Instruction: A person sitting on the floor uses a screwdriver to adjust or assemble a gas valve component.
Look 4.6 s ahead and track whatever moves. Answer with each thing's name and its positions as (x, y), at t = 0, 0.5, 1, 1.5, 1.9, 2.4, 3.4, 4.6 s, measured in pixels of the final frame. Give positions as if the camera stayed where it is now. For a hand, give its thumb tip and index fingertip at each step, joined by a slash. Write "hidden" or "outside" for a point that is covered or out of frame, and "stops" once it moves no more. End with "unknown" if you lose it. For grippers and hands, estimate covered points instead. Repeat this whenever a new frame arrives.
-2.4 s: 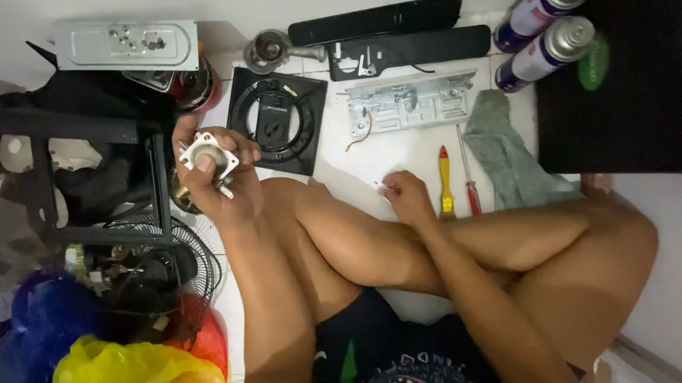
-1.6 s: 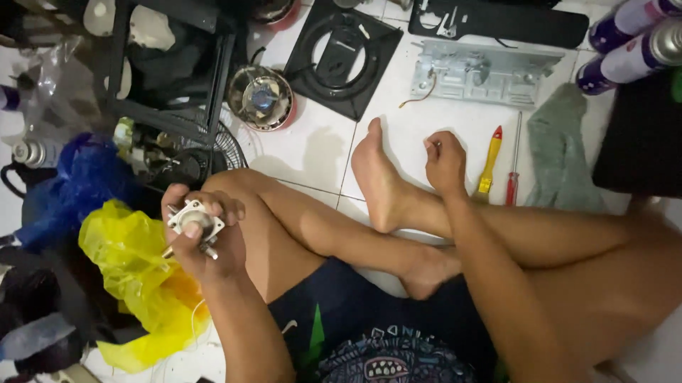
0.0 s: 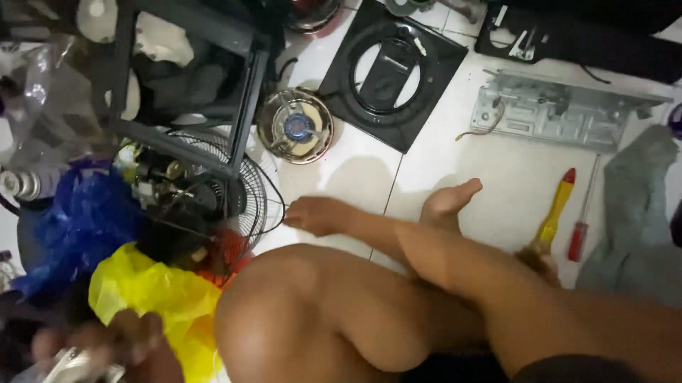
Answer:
metal gas valve with brass stem: (72, 369) (86, 382) outside outside (145, 367) (544, 247) (621, 189) (628, 187)
small screw: hidden hidden hidden hidden hidden hidden (679, 203) outside
right hand: (291, 225)/(288, 221) (272, 245)/(280, 246) (295, 232)/(286, 223) (373, 169)/(364, 156) (458, 149)/(449, 135) (524, 165)/(515, 162) outside outside

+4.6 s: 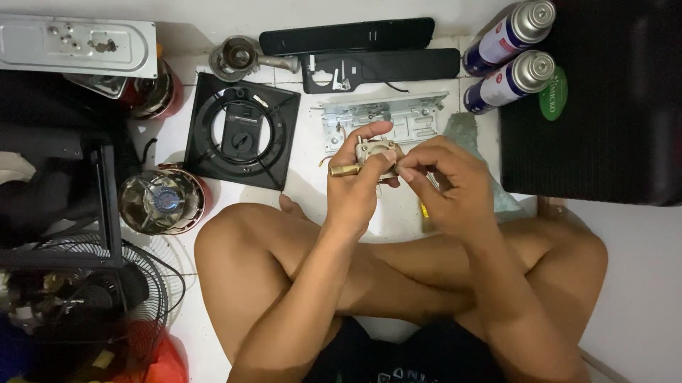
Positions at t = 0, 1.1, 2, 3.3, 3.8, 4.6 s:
right hand: (403, 169)/(400, 165) (408, 176)/(405, 174) stops

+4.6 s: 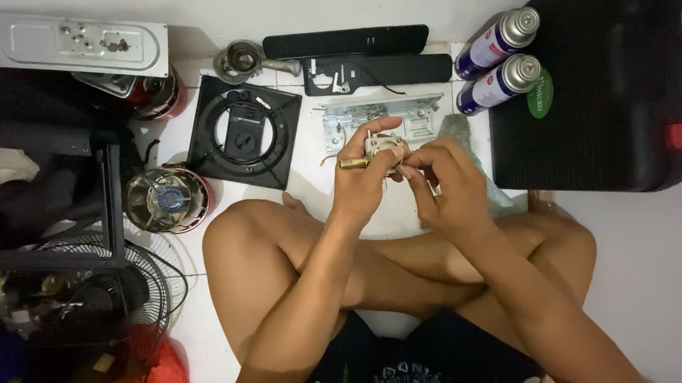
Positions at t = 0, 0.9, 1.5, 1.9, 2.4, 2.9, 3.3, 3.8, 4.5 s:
small screw: hidden (419, 166) (411, 164) (406, 162) hidden hidden hidden hidden hidden
left hand: (395, 149)/(396, 123) (399, 155)/(403, 126) (395, 152)/(397, 124) (388, 151)/(391, 122) (391, 153)/(394, 125) (388, 151)/(389, 128) (390, 153)/(390, 126) (395, 154)/(391, 129) (385, 150)/(382, 121)
right hand: (407, 162)/(409, 165) (427, 167)/(423, 169) (402, 168)/(406, 164) (415, 159)/(416, 165) (401, 168)/(402, 167) (406, 169)/(402, 164) (407, 170)/(404, 167) (405, 166)/(405, 165) (438, 199)/(440, 198)

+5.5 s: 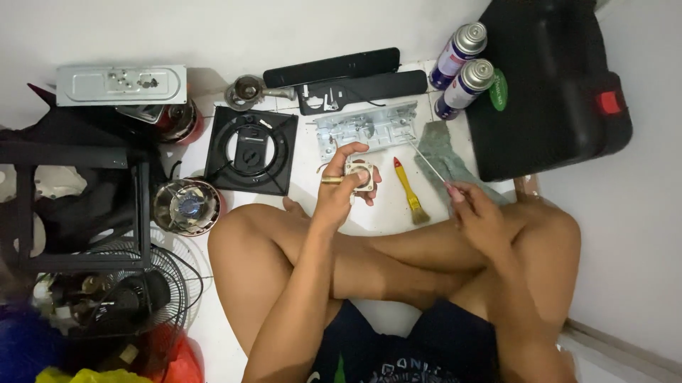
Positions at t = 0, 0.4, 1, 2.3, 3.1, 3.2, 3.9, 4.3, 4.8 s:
red-handled screwdriver: (440, 178) (497, 166) (483, 154) (454, 156) (439, 163) (437, 163) (446, 162) (429, 165) (433, 158)
left hand: (363, 173)/(364, 148) (366, 178)/(374, 149) (370, 175)/(379, 145) (375, 180)/(383, 149) (375, 178)/(378, 149) (374, 181)/(378, 150) (368, 178)/(372, 147) (374, 180)/(376, 151) (371, 173)/(370, 146)
right hand: (456, 194)/(451, 191) (516, 185)/(536, 174) (525, 153)/(546, 131) (475, 152)/(502, 133) (445, 171)/(457, 146) (439, 159)/(454, 151) (459, 164)/(492, 161) (446, 170)/(473, 162) (463, 163)/(484, 150)

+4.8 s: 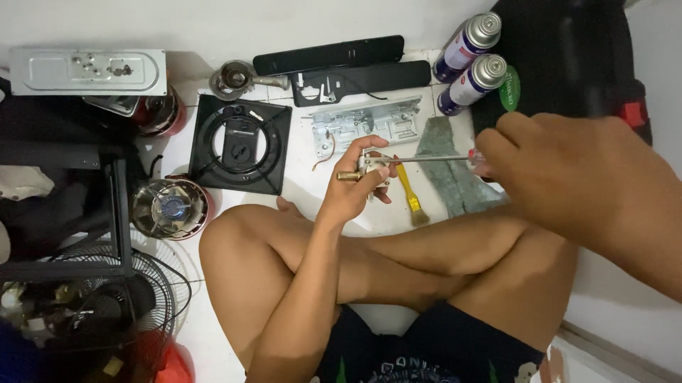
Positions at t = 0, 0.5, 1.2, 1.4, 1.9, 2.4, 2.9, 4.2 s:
red-handled screwdriver: (458, 159) (458, 163) (432, 184) (435, 183) (434, 180) (455, 181) (452, 176) (445, 162)
left hand: (385, 172)/(383, 142) (386, 176)/(385, 145) (377, 184)/(379, 158) (376, 184)/(378, 161) (376, 181)/(379, 161) (382, 179)/(387, 159) (384, 172)/(387, 154) (388, 174)/(389, 157)
right hand: (492, 166)/(517, 152) (489, 166)/(517, 172) (475, 191)/(478, 192) (446, 192)/(468, 183) (446, 181)/(466, 186) (471, 185)/(495, 187) (469, 185)/(485, 181) (463, 169)/(464, 149)

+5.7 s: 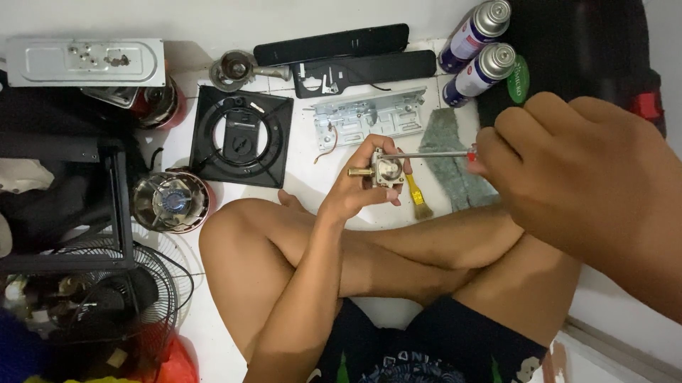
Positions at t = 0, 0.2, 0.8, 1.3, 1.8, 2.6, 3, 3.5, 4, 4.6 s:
red-handled screwdriver: (458, 154) (462, 156) (469, 159) (473, 160) (475, 160) (471, 156) (475, 156) (472, 155) (472, 165) (471, 167)
left hand: (394, 197)/(392, 152) (400, 205)/(394, 156) (406, 214)/(401, 157) (400, 211)/(401, 160) (413, 202)/(401, 156) (409, 190)/(403, 159) (409, 189)/(402, 157) (408, 192)/(400, 157) (409, 195)/(402, 163) (401, 191)/(394, 160)
right hand: (480, 154)/(516, 151) (507, 149)/(516, 151) (519, 166)/(525, 157) (505, 172)/(525, 155) (507, 175)/(534, 161) (500, 144)/(522, 146) (537, 154)/(510, 147) (513, 164)/(513, 139) (525, 178)/(521, 152) (508, 191)/(515, 160)

